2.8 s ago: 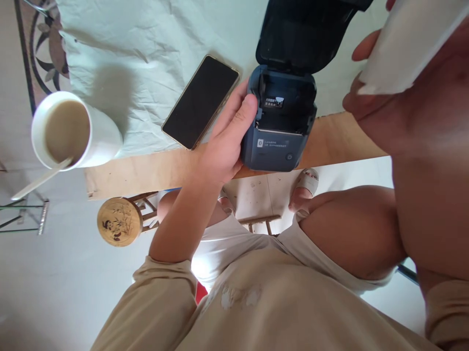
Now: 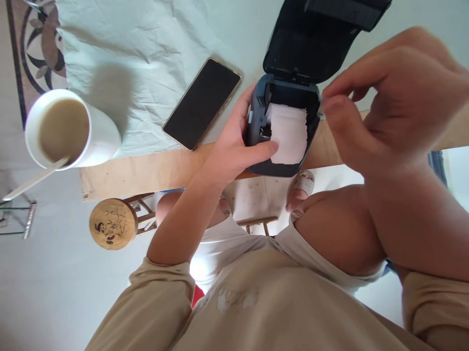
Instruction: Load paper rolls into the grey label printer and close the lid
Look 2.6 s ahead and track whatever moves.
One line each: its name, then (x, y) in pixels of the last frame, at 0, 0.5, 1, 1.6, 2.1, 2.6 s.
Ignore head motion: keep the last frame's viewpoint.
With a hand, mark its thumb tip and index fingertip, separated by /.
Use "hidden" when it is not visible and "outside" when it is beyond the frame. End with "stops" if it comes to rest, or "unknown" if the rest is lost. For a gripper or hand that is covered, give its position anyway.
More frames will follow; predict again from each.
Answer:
left hand: (281, 139)/(275, 84) (283, 150)/(256, 75) unknown
right hand: (333, 104)/(325, 102) (338, 89)/(327, 81) (295, 137)/(298, 100) (288, 140)/(300, 71) (289, 135)/(287, 87) (290, 130)/(287, 85)

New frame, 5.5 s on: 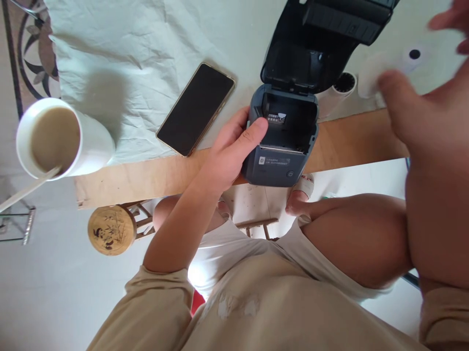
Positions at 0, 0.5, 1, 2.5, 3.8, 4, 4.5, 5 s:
grey label printer: (283, 133) (285, 133) (276, 138) (285, 134) (277, 128) stops
white paper roll with wide black core: (338, 94) (339, 92) (302, 112) hidden hidden hidden hidden hidden
left hand: (265, 112)/(277, 119) (268, 109)/(279, 117) (261, 114)/(275, 122) (280, 150)/(270, 92) (245, 103)/(267, 112) (240, 106)/(258, 116) (240, 102)/(270, 114) (238, 100)/(261, 113)
right hand: (376, 89)/(432, 13) (318, 108)/(325, 70) (302, 128)/(303, 78) (298, 131)/(293, 84) (294, 137)/(292, 74) (279, 162)/(285, 77) (285, 155)/(288, 90) (285, 156)/(289, 87)

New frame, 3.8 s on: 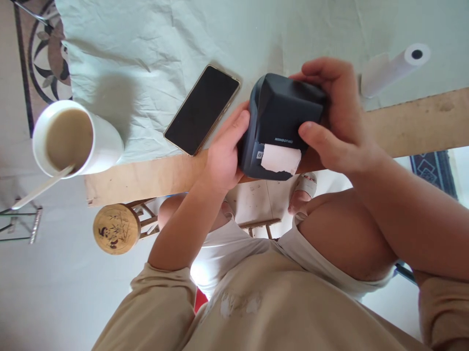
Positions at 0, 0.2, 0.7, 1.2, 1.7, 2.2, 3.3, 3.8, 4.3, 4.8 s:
grey label printer: (282, 127) (280, 126) (283, 127) (280, 126) (284, 127) (285, 131) (278, 123) (275, 124) (272, 126) (274, 123)
white paper roll with narrow core: (395, 69) (395, 69) (395, 69) (395, 69) (395, 69) (395, 69) (395, 69) (357, 79) (292, 96) (276, 126)
white paper roll with wide black core: hidden hidden hidden hidden (288, 124) (291, 132) (336, 99) stops
left hand: (252, 103)/(272, 111) (246, 106)/(263, 115) (246, 102)/(275, 113) (244, 100)/(266, 112) (267, 108)/(280, 115) (273, 113)/(287, 121) (256, 104)/(271, 111) (257, 102)/(269, 114) (256, 105)/(269, 113) (267, 119)/(262, 92)
right hand: (298, 135)/(297, 75) (283, 160)/(290, 78) (289, 153)/(293, 90) (289, 153)/(294, 87) (325, 107)/(327, 96) (298, 148)/(305, 120) unknown

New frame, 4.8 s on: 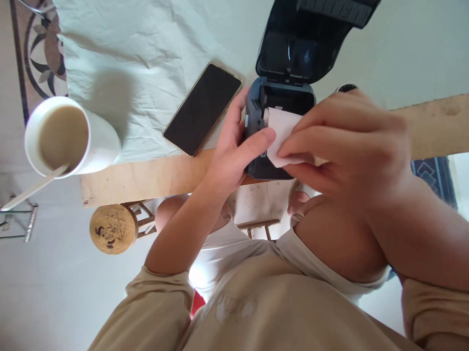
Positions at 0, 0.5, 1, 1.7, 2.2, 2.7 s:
grey label printer: (278, 125) (289, 124) (287, 127) (283, 124) (285, 127) (289, 128)
white paper roll with narrow core: (284, 130) (295, 133) hidden hidden hidden (301, 137)
left hand: (271, 121)/(267, 92) (282, 149)/(268, 88) (278, 120)/(279, 110) (242, 97)/(267, 104) (251, 97)/(277, 107) (275, 106)/(287, 96)

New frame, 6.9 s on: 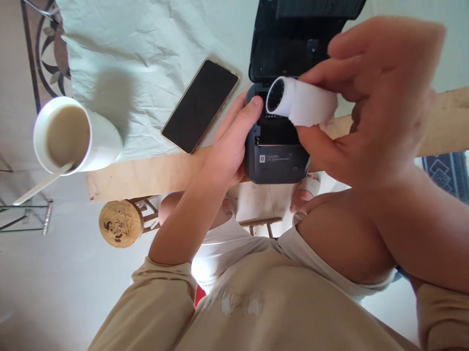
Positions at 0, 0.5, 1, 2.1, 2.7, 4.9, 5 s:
grey label printer: (278, 133) (279, 132) (285, 135) (285, 135) (285, 126) (287, 132) (288, 132)
white paper roll with wide black core: hidden (276, 135) (286, 143) hidden hidden hidden hidden
left hand: (260, 96)/(277, 90) (282, 120)/(269, 87) (284, 151)/(269, 77) (280, 121)/(272, 86) (251, 96)/(275, 100) (276, 107)/(283, 110) (276, 106)/(284, 109)
right hand: (304, 127)/(304, 73) (283, 159)/(285, 156) (368, 54)/(361, 5) (287, 136)/(291, 96) (305, 123)/(308, 77) unknown

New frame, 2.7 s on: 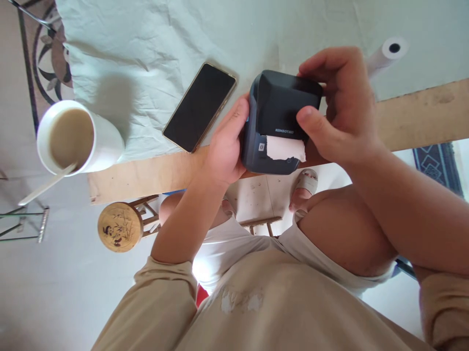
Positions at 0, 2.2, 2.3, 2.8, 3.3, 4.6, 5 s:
white paper roll with narrow core: (384, 58) (384, 58) (384, 58) hidden hidden hidden (287, 129)
left hand: (248, 95)/(270, 98) (271, 104)/(278, 108) (271, 104)/(279, 106) (269, 105)/(276, 107) (272, 106)/(276, 107) (286, 130)/(264, 78) (287, 143)/(265, 78)

